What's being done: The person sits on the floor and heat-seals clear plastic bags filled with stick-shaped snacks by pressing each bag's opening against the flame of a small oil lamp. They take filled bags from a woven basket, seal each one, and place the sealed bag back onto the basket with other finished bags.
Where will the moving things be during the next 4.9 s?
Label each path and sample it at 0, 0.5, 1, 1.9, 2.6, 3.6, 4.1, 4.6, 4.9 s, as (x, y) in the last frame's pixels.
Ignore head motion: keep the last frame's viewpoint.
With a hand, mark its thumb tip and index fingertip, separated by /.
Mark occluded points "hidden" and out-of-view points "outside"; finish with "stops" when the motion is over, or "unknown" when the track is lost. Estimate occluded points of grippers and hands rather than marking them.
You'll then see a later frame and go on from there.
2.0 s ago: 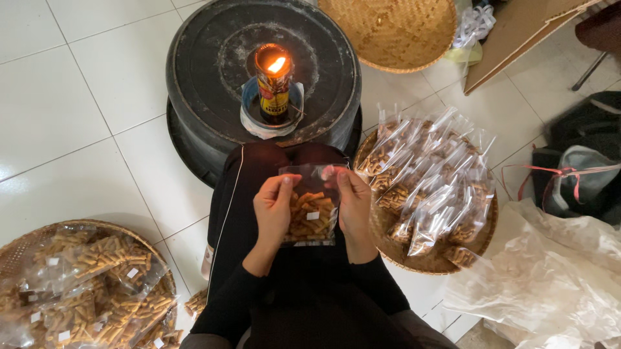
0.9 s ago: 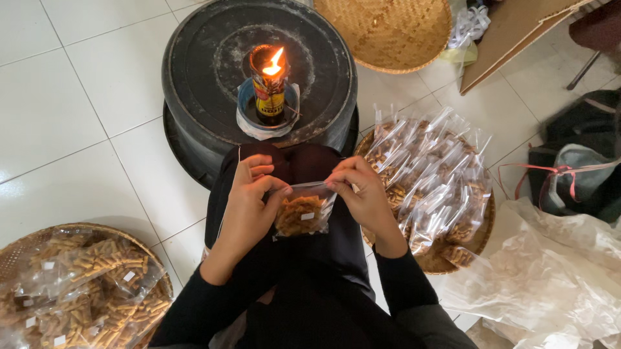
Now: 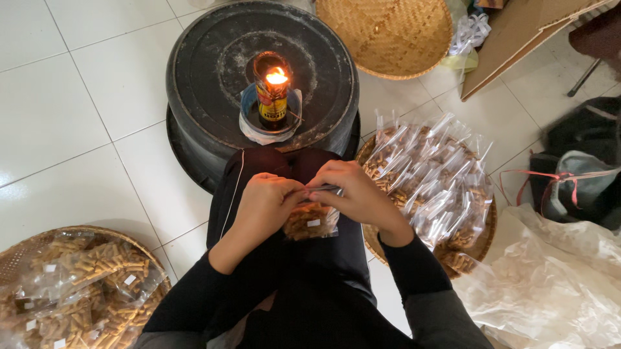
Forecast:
clear plastic bag of stick snacks: (310, 216) (307, 214) (311, 204) (293, 219) (289, 176) (274, 153) (255, 146) (245, 154) (256, 147)
left hand: (306, 194)/(302, 193) (298, 193)/(296, 192) (255, 184)/(254, 185) (280, 194)/(278, 194) (273, 141)/(275, 140) (264, 119)/(264, 122) (256, 110)/(254, 113) (249, 119)/(247, 121) (256, 117)/(253, 119)
right hand: (315, 196)/(313, 188) (306, 189)/(310, 189) (321, 175)/(323, 176) (301, 182)/(310, 182) (301, 122)/(289, 131) (293, 120)/(282, 123) (283, 117)/(275, 116) (274, 126)/(267, 126) (284, 126)/(277, 123)

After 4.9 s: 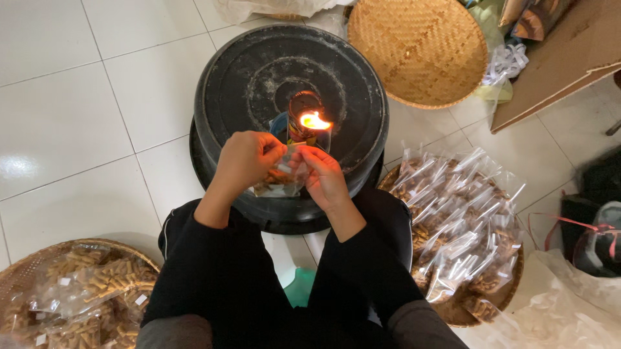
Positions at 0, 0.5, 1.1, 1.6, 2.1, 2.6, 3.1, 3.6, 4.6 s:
clear plastic bag of stick snacks: (278, 175) (281, 166) (288, 163) (287, 161) (291, 159) (293, 158) (290, 159) (296, 157) (303, 153)
left hand: (283, 148)/(279, 149) (284, 136)/(281, 138) (285, 130)/(284, 133) (283, 129)/(281, 132) (287, 126)/(284, 133) (282, 131)/(284, 134) (280, 130)/(280, 137) (287, 126)/(287, 132) (285, 127)/(284, 130)
right hand: (308, 154)/(301, 150) (310, 140)/(303, 138) (316, 135)/(309, 133) (312, 134)/(307, 132) (315, 132)/(311, 130) (317, 130)/(313, 130) (313, 130)/(309, 129) (321, 128)/(317, 126) (329, 124)/(326, 122)

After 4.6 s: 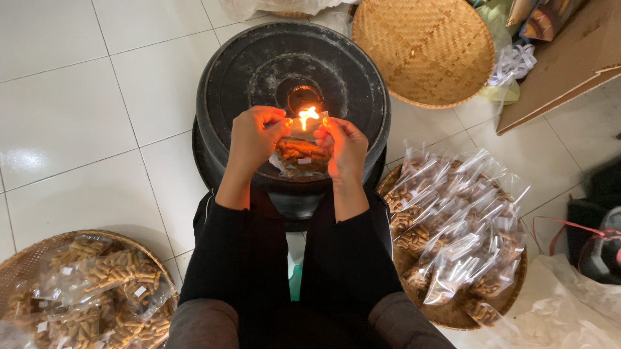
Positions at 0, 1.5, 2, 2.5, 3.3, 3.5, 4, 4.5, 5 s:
clear plastic bag of stick snacks: (303, 149) (311, 147) (314, 145) (308, 147) (318, 144) (321, 143) (326, 142) (331, 141) (339, 142)
left hand: (285, 123)/(284, 126) (287, 128)/(287, 127) (285, 127)/(287, 127) (278, 130)/(281, 127) (286, 124)/(290, 124) (287, 123)/(291, 124) (294, 125)/(297, 124) (299, 123)/(301, 121) (307, 122)/(308, 122)
right hand: (329, 121)/(327, 119) (340, 118)/(338, 117) (343, 116)/(342, 116) (336, 117)/(335, 116) (349, 115)/(348, 114) (352, 114)/(351, 115) (359, 114)/(357, 114) (366, 114)/(364, 114) (375, 116)/(373, 115)

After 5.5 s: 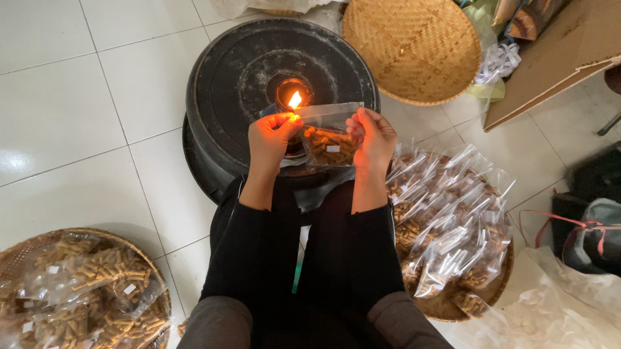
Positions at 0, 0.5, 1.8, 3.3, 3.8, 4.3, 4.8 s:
clear plastic bag of stick snacks: (330, 138) (320, 136) (290, 139) (298, 216) (294, 228) (301, 235) (297, 232)
left hand: (297, 119)/(299, 119) (286, 118)/(288, 117) (252, 121)/(255, 122) (273, 204)/(264, 201) (289, 221)/(278, 219) (276, 222)/(270, 219) (263, 217)/(254, 213)
right hand: (364, 110)/(362, 111) (354, 108)/(352, 108) (322, 108)/(319, 106) (308, 218)/(317, 186) (286, 240)/(290, 217) (303, 234)/(305, 220) (328, 217)/(331, 207)

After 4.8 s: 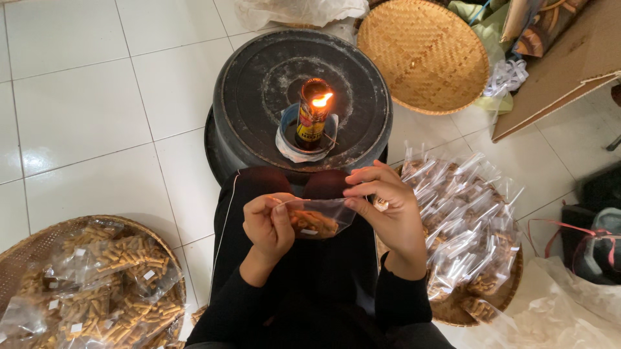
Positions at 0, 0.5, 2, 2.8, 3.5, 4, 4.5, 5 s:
clear plastic bag of stick snacks: (315, 218) (311, 219) (299, 223) (326, 218) (214, 236) (171, 245) (135, 253) (103, 259)
left hand: (283, 204)/(275, 199) (278, 200)/(271, 197) (252, 208)/(248, 204) (310, 219)/(277, 194) (150, 228)/(137, 229) unknown
right hand: (345, 205)/(348, 195) (337, 207)/(340, 184) (335, 211)/(337, 207) (364, 198)/(363, 195) (368, 209)/(370, 194) (445, 275)/(460, 278) (442, 266)/(474, 274) (464, 277)/(463, 280)

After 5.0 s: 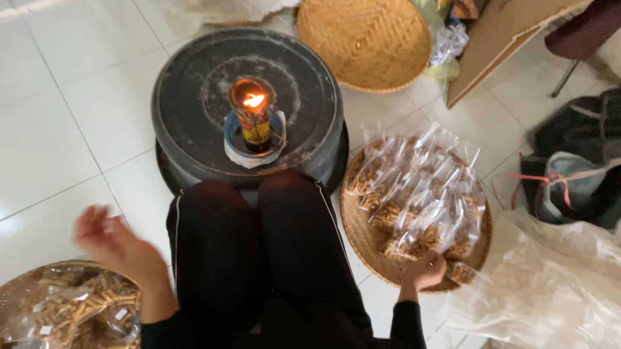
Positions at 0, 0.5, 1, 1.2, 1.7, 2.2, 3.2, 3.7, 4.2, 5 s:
clear plastic bag of stick snacks: (419, 238) (325, 203) (331, 198) (307, 200) (298, 204) (291, 215) (289, 228) (279, 229) (277, 226) (284, 223)
left hand: (112, 222)/(97, 213) (297, 199)/(321, 185) (306, 216)/(303, 180) (285, 209)/(279, 175) (282, 213)/(288, 174) (280, 211)/(296, 175) (286, 212)/(287, 194) (265, 212)/(255, 195) (269, 216)/(265, 191) (280, 202)/(277, 187)
right hand: (440, 246)/(439, 248) (350, 207)/(341, 204) (354, 210)/(319, 170) (338, 216)/(304, 172) (305, 209)/(298, 176) (313, 206)/(315, 172) (322, 198)/(314, 193) (328, 193)/(330, 186) (318, 199)/(317, 179) (306, 188)/(301, 182)

